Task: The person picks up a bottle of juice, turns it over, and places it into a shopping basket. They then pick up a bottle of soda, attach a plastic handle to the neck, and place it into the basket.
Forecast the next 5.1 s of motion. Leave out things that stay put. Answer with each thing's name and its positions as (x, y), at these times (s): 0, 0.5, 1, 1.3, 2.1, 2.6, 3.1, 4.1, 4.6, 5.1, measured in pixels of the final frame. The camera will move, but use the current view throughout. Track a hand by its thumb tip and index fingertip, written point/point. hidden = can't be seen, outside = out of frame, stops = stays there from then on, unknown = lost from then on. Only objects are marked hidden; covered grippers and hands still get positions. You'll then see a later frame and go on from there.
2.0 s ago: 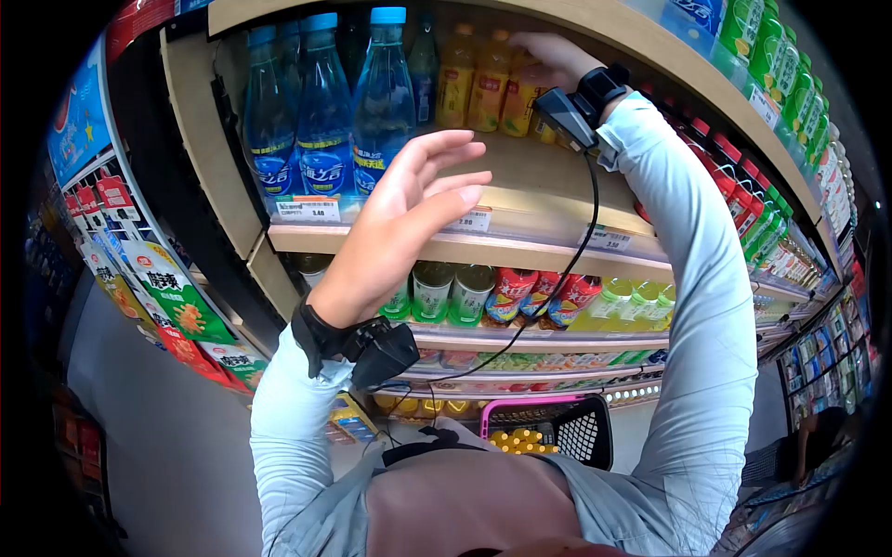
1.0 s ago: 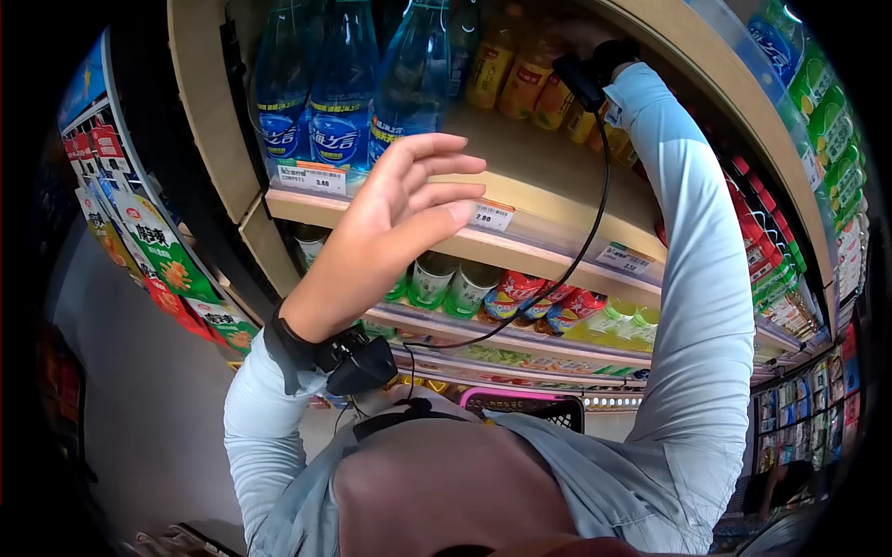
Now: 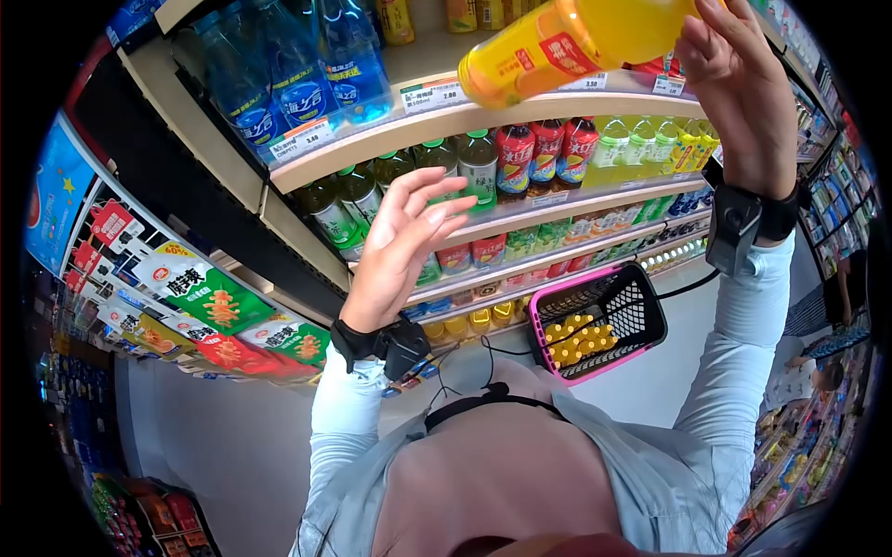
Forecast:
yellow juice bottle: (574, 39) (474, 350) (435, 389) (409, 408) (484, 430) (576, 379) (628, 388) (588, 361) (577, 358) (571, 362)
left hand: (438, 209)/(445, 169) (387, 377)/(413, 329) (407, 423)/(359, 374) (392, 444)/(305, 385) (458, 468)/(421, 419) (572, 406)/(587, 339) (616, 377)/(614, 358) (579, 388)/(577, 387) (547, 365)/(547, 365) (550, 364)/(550, 363)
right hand: outside (586, 322)/(551, 271) (559, 353)/(534, 316) (522, 369)/(499, 351) (501, 408)/(467, 392) (614, 388)/(600, 382) (665, 394)/(654, 400) (599, 362)/(590, 369) (584, 356)/(581, 357) (572, 360)/(568, 362)

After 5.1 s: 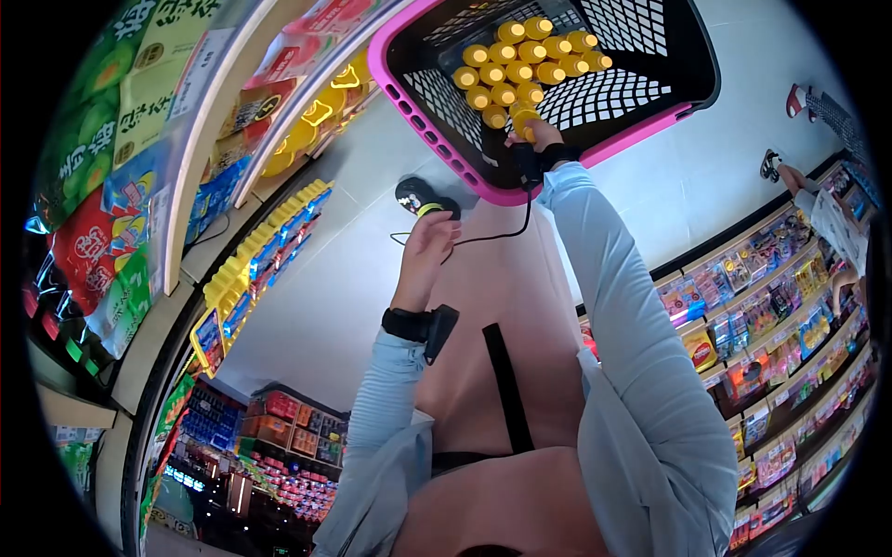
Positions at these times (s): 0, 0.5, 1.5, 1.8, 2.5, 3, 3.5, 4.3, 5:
yellow juice bottle: (525, 121) (526, 118) (490, 206) hidden hidden hidden hidden hidden hidden
left hand: (445, 229)/(450, 215) (457, 216)/(462, 207) (298, 378)/(304, 351) (269, 438)/(265, 419) (300, 466)/(296, 453) (281, 465)/(276, 443) (280, 490)/(276, 468) (323, 490)/(319, 478) (371, 484)/(369, 478)
right hand: (525, 121)/(520, 122) (528, 117)/(523, 120) (504, 228)/(481, 217) (337, 366)/(330, 350) (301, 404)/(296, 397) unknown

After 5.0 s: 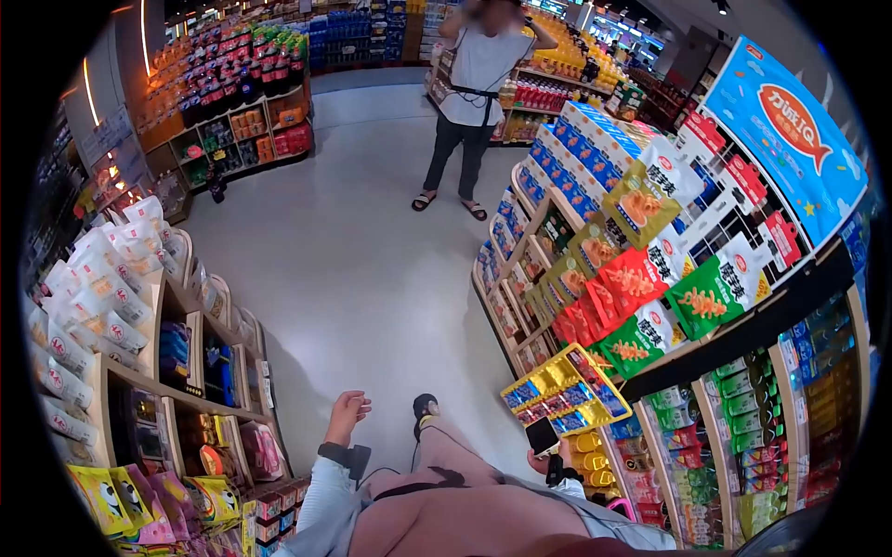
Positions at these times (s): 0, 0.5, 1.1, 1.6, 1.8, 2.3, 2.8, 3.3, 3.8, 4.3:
smartphone in white case: (542, 436) (530, 394) outside outside outside hidden hidden hidden hidden hidden
left hand: (359, 397)/(363, 394) (407, 285)/(409, 290) (538, 530)/(534, 532) outside outside unknown
right hand: (561, 435)/(543, 438) (541, 403)/(523, 401) outside outside outside unknown

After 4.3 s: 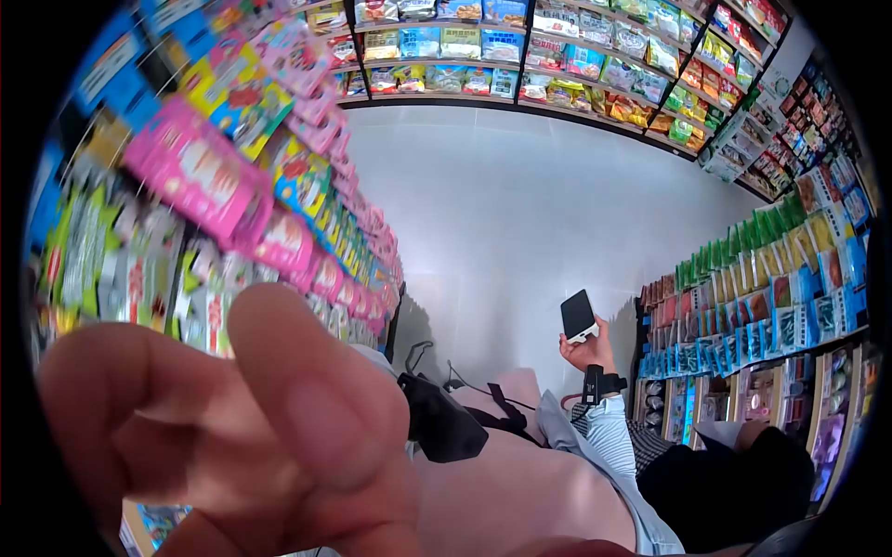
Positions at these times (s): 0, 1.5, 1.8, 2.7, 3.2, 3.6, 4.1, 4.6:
smartphone in white case: (578, 316) (449, 68) (340, 65) (226, 114) (152, 182) (119, 243) (107, 290) (98, 389)
right hand: (597, 316)/(575, 320) (436, 64)/(432, 72) (344, 58)/(344, 67) (222, 110)/(225, 118) (149, 177)/(154, 182) (115, 239)/(120, 244) (102, 289)/(107, 293) (94, 386)/(99, 389)

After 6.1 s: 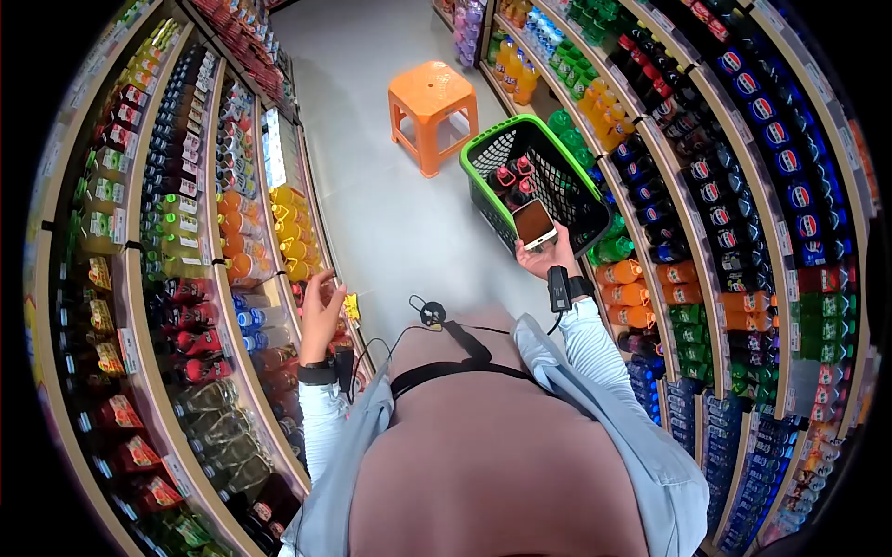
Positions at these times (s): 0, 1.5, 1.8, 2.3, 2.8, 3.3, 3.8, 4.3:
smartphone in white case: (534, 224) (464, 85) (494, 78) (533, 56) (582, 20) (606, 34) stops
left hand: (342, 289)/(332, 274) (359, 74)/(360, 75) (367, 50)/(370, 49) (395, 25)/(397, 26) (418, 4)/(419, 5) (408, 7)/(409, 9) (390, 12)/(391, 13) (319, 24)/(321, 25)
right hand: (554, 218)/(531, 224) (474, 87)/(458, 86) (504, 79)/(490, 79) (543, 58)/(529, 57) (583, 22)/(573, 22) (612, 33)/(602, 36) (610, 38)/(599, 42) (483, 54)/(479, 59)

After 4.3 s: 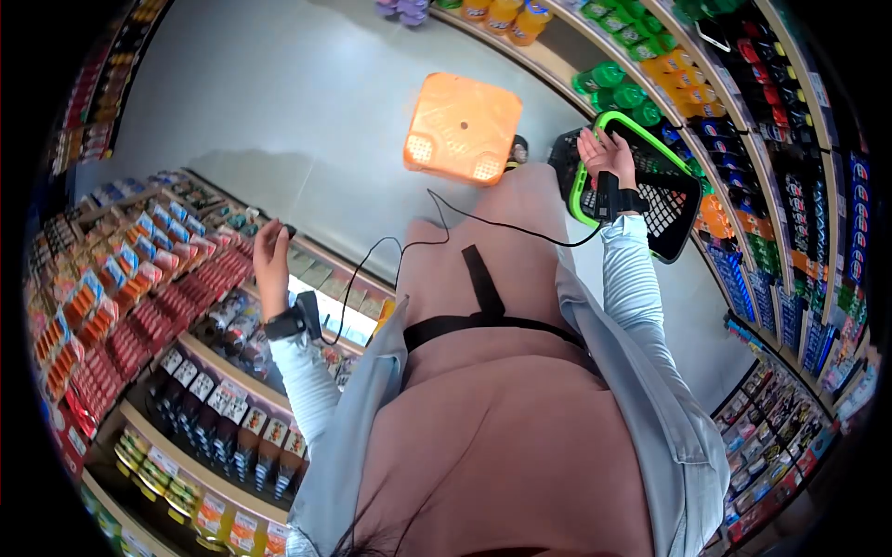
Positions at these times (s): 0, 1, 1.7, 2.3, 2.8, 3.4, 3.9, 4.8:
left hand: (282, 231)/(278, 221) (135, 120)/(138, 116) outside outside outside (613, 20)/(619, 20) (635, 37)/(639, 32) (611, 114)/(613, 114)
right hand: (613, 132)/(595, 127) (372, 31)/(362, 37) (498, 37)/(491, 30) (504, 87)/(505, 77) (623, 108)/(618, 99) (594, 187)/(582, 186) (609, 197)/(603, 188) (603, 194)/(592, 194)

